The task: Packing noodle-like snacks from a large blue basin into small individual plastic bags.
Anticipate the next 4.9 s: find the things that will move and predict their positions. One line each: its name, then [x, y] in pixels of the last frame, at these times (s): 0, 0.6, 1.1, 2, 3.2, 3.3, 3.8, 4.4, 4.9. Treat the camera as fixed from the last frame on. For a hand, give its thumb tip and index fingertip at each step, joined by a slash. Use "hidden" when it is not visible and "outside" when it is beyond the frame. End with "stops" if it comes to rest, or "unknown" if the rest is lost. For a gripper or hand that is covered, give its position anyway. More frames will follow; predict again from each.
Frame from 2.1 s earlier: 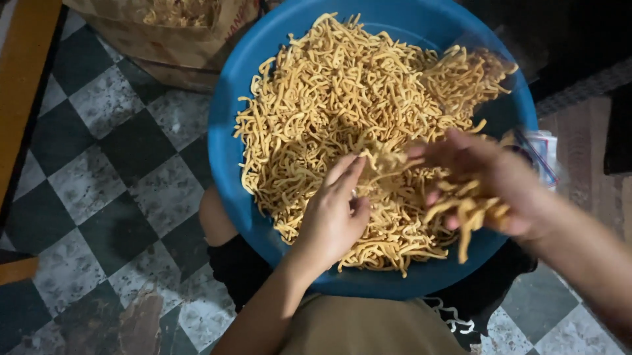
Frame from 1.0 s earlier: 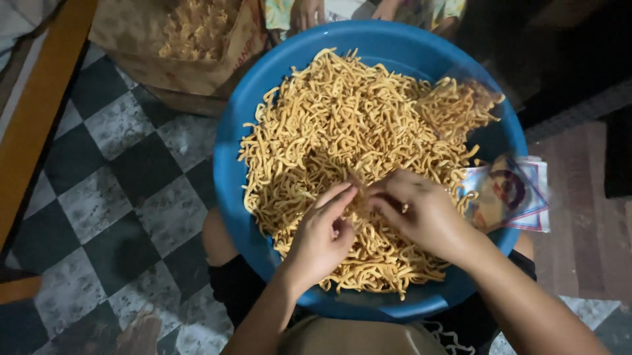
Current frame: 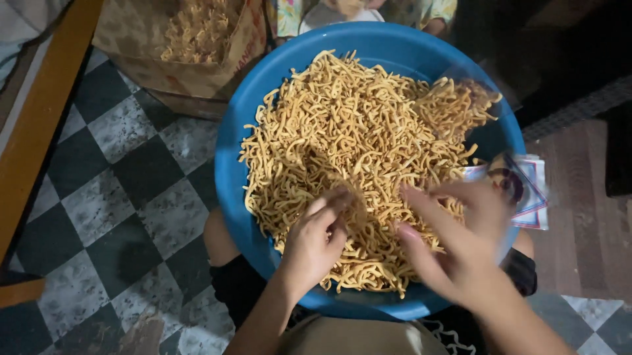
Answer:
small clear plastic snack bag: [355, 209] [348, 210] [348, 208] [292, 209] [307, 213] [309, 213] [327, 218] [364, 209] [370, 212]
left hand: [339, 226]/[348, 198] [332, 214]/[342, 191] [327, 214]/[342, 188] [274, 205]/[292, 181] [282, 218]/[291, 189] [284, 217]/[293, 189] [308, 229]/[314, 195] [359, 219]/[356, 187] [362, 225]/[364, 193]
right hand: [401, 232]/[418, 194] [345, 229]/[346, 216] [358, 219]/[358, 222] [312, 235]/[324, 188] [345, 213]/[330, 185] [340, 207]/[336, 189] [402, 207]/[394, 181] [385, 223]/[385, 191] [380, 220]/[366, 206]

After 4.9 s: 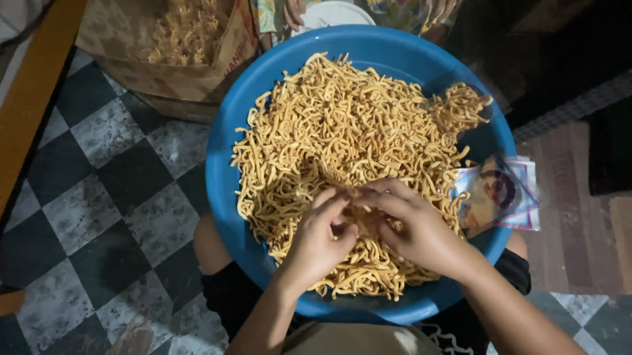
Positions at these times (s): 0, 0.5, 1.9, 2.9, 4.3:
small clear plastic snack bag: [363, 214] [345, 203] [453, 99] [461, 97] [461, 97]
left hand: [355, 227]/[357, 195] [331, 210]/[337, 180] [303, 203]/[307, 187] [312, 196]/[314, 181] [316, 198]/[318, 183]
right hand: [374, 222]/[359, 208] [359, 217]/[359, 199] [488, 91]/[499, 73] [508, 157]/[517, 157] [527, 150]/[524, 148]

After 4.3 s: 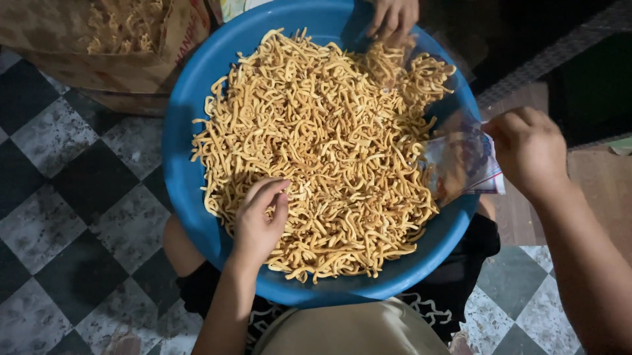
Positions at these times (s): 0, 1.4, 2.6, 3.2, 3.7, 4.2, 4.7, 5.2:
small clear plastic snack bag: [458, 156] [271, 191] [275, 206] [350, 186] [356, 188] [345, 191] [323, 193] [296, 197]
left hand: [288, 198]/[288, 182] [231, 195]/[239, 186] [248, 210]/[266, 184] [334, 205]/[334, 182] [342, 207]/[341, 182] [336, 195]/[332, 178] [296, 177]/[310, 157] [275, 186]/[292, 161]
right hand: [496, 131]/[493, 129] [331, 276]/[317, 210] [373, 183]/[364, 165] [404, 137]/[378, 166] [414, 165]/[392, 179] [383, 139]/[370, 149] [330, 253]/[335, 191] [323, 241]/[317, 201]

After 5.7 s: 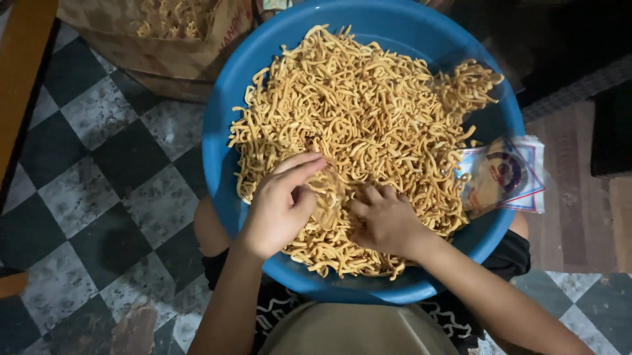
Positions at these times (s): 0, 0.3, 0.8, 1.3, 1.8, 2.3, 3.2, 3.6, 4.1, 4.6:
small clear plastic snack bag: [327, 195] [331, 198] [331, 201] [326, 200] [346, 202] [366, 202] [367, 204] [334, 186] [342, 186] [366, 179]
left hand: [306, 191]/[326, 164] [313, 198]/[333, 169] [315, 200]/[333, 172] [308, 202]/[323, 172] [332, 204]/[341, 174] [354, 214]/[357, 178] [353, 212]/[356, 178] [320, 194]/[334, 165] [327, 181]/[344, 152] [350, 175]/[371, 166]
right hand: [348, 240]/[353, 210] [351, 241]/[353, 215] [352, 237]/[352, 210] [360, 237]/[353, 211] [451, 178]/[432, 177] [427, 192]/[423, 167] [386, 178]/[381, 167] [393, 219]/[386, 209] [356, 192]/[362, 187] [406, 170]/[396, 176]

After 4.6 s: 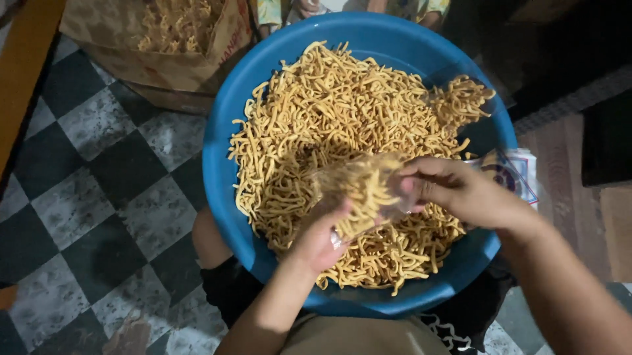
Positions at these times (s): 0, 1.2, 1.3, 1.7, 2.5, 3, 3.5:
small clear plastic snack bag: [365, 193] [376, 214] [368, 218] [372, 216] [451, 108] [455, 122] [329, 192]
left hand: [349, 190]/[369, 179] [351, 221]/[378, 194] [359, 212]/[383, 196] [375, 212]/[389, 206] [348, 202]/[369, 185] [356, 197]/[374, 188] [294, 182]/[327, 155]
right hand: [405, 184]/[395, 190] [422, 198]/[416, 201] [397, 214]/[391, 214] [397, 233]/[402, 233] [475, 98]/[475, 96] [454, 135]/[458, 132] [382, 176]/[386, 154]

